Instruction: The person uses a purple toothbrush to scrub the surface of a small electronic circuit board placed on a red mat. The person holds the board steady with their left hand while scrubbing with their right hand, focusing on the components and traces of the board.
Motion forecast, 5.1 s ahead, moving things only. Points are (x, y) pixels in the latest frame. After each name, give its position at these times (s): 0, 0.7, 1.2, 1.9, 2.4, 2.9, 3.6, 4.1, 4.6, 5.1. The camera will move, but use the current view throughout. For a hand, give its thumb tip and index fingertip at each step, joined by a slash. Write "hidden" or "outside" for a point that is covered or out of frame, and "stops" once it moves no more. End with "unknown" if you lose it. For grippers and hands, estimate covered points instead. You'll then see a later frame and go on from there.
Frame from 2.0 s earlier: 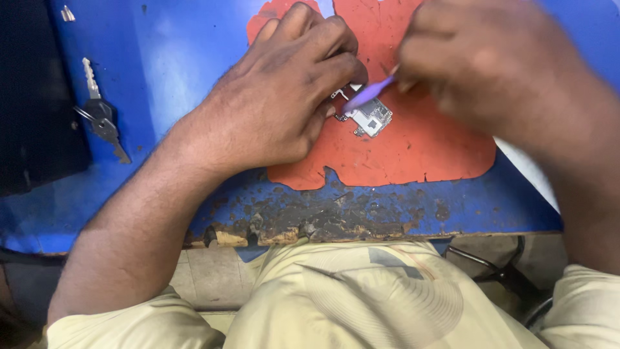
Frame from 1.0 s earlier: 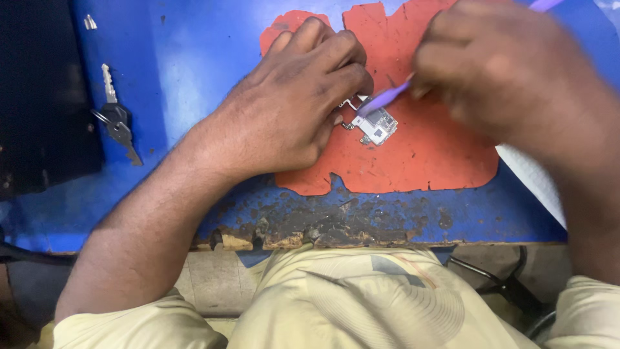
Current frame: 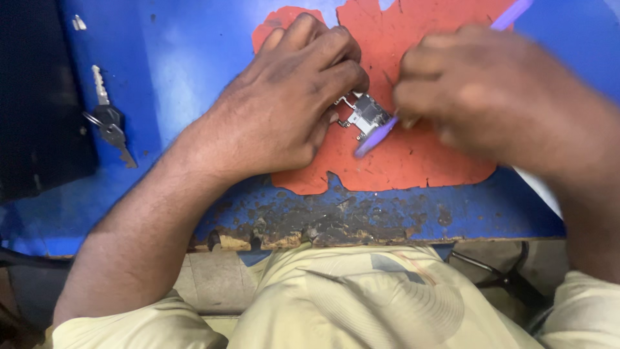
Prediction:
purple toothbrush: (385, 129) (408, 96) (377, 111) (387, 88) (390, 87) (372, 112) (402, 87) (382, 115) (384, 119) (410, 101)
right hand: (438, 125)/(417, 112) (449, 80)/(443, 78) (431, 102)/(414, 97) (433, 75)/(421, 81) (445, 77)/(425, 76) (426, 107)/(409, 100) (446, 76)/(441, 71) (438, 110)/(414, 99) (439, 112)/(416, 103) (450, 87)/(447, 82)

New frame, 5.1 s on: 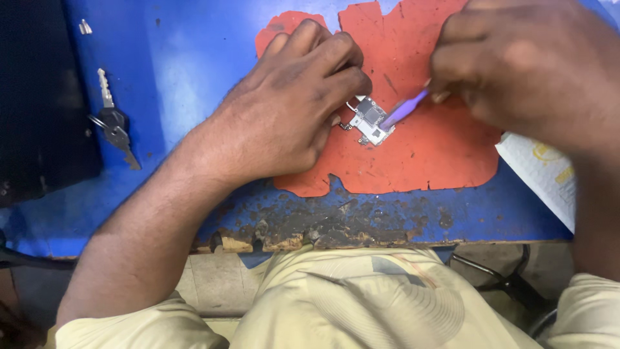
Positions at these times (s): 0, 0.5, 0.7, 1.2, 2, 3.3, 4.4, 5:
purple toothbrush: (411, 105) (397, 121) (391, 126) (395, 96) (383, 89) (387, 86) (371, 114) (438, 16)
left hand: (327, 114)/(358, 93) (325, 118)/(358, 94) (325, 114)/(361, 90) (326, 114)/(358, 93) (334, 114)/(369, 81) (330, 112)/(381, 63) (331, 117)/(360, 96) (360, 147)/(345, 74)
right hand: (451, 91)/(448, 87) (456, 117)/(431, 104) (448, 123)/(429, 115) (435, 90)/(432, 86) (436, 79)/(419, 81) (429, 72)/(425, 82) (423, 103)/(410, 105) (474, 41)/(469, 43)

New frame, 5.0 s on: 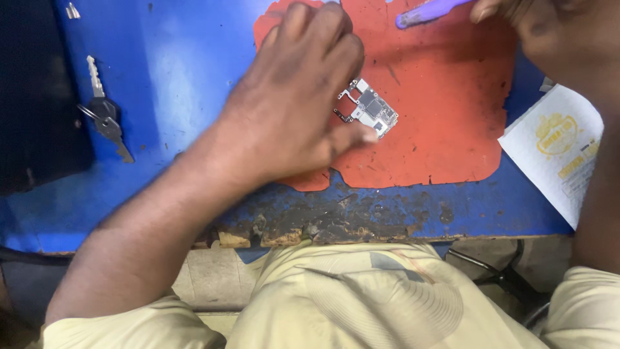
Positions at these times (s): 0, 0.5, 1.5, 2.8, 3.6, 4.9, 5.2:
purple toothbrush: (446, 5) (416, 88) (392, 115) (391, 139) (409, 95) (397, 115) (390, 128)
small circuit board: (366, 107) (378, 127) stops
left hand: (364, 140)/(350, 64) (350, 129)/(387, 96) (346, 128)/(384, 94) stops
right hand: (482, 31)/(477, 34) (471, 64)/(450, 63) (457, 110)/(429, 101) (444, 132)/(427, 122) (454, 78)/(447, 77) (458, 115)/(433, 99) (453, 116)/(428, 102)

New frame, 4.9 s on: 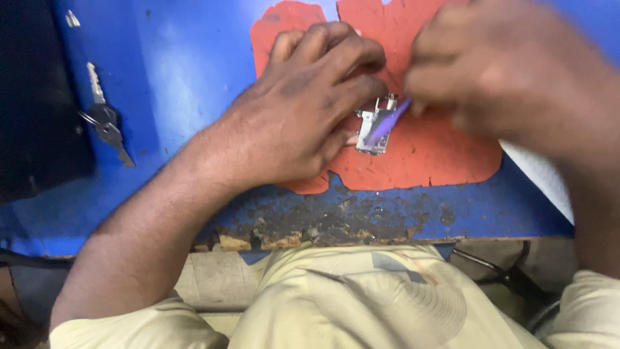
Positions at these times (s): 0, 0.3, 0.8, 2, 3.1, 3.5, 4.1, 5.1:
purple toothbrush: (394, 116) (388, 130) (411, 97) (395, 110) (372, 128) (392, 96) (385, 104) (379, 119)
left hand: (346, 132)/(382, 93) (348, 129)/(380, 92) (345, 132)/(376, 96) (348, 129)/(382, 94) (338, 110)/(376, 87) (335, 111)/(374, 91) (343, 114)/(377, 87) (346, 114)/(362, 94)
right hand: (456, 115)/(430, 100) (451, 116)/(426, 102) (461, 79)/(439, 80) (454, 97)/(438, 85) (421, 117)/(404, 111) (429, 88)/(430, 78) (430, 87)/(422, 83) (430, 108)/(415, 96)

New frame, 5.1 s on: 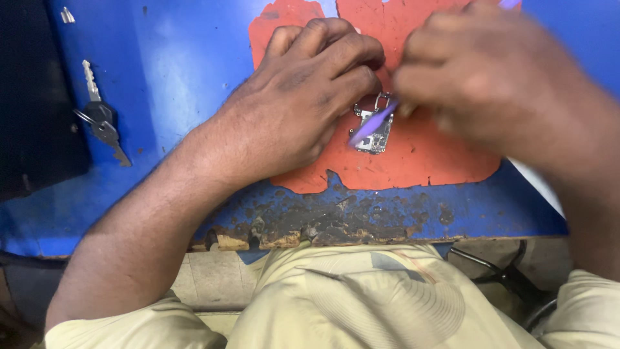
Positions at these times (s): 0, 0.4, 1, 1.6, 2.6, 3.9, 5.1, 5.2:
purple toothbrush: (381, 117) (397, 98) (392, 114) (390, 116) (381, 124) (396, 93) (384, 118) (400, 93)
right hand: (432, 107)/(417, 95) (432, 85)/(433, 78) (451, 110)/(426, 93) (447, 111)/(425, 97) (429, 108)/(416, 106) (438, 77)/(436, 69) (437, 115)/(423, 101) (443, 78)/(435, 72)

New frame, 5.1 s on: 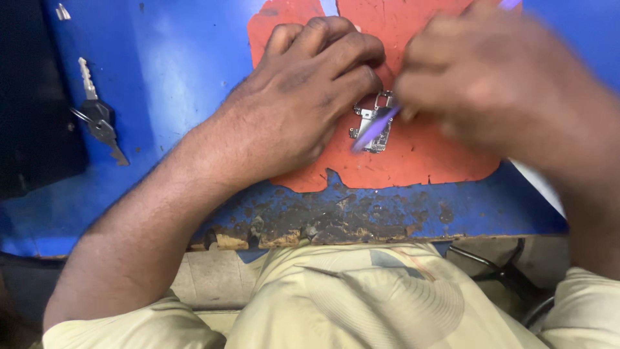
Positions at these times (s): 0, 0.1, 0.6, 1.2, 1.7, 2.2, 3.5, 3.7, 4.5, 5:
purple toothbrush: (385, 120) (401, 95) (388, 123) (445, 91) (388, 127) (341, 106) (344, 117) (335, 91) (329, 90) (346, 117)
left hand: (345, 109)/(364, 90) (340, 109)/(362, 95) (343, 109)/(373, 87) (385, 103)/(389, 29) (360, 116)/(340, 95) (304, 80)/(301, 77) (308, 94)/(305, 97) (294, 62)/(290, 58) (291, 61)/(288, 66) (308, 89)/(311, 93)
right hand: (438, 117)/(424, 103) (444, 80)/(436, 74) (441, 124)/(423, 110) (446, 91)/(453, 68) (489, 106)/(474, 98) (449, 41)/(460, 29) (433, 85)/(400, 76) (432, 95)/(390, 86) (424, 104)/(382, 94) (425, 104)/(387, 92)

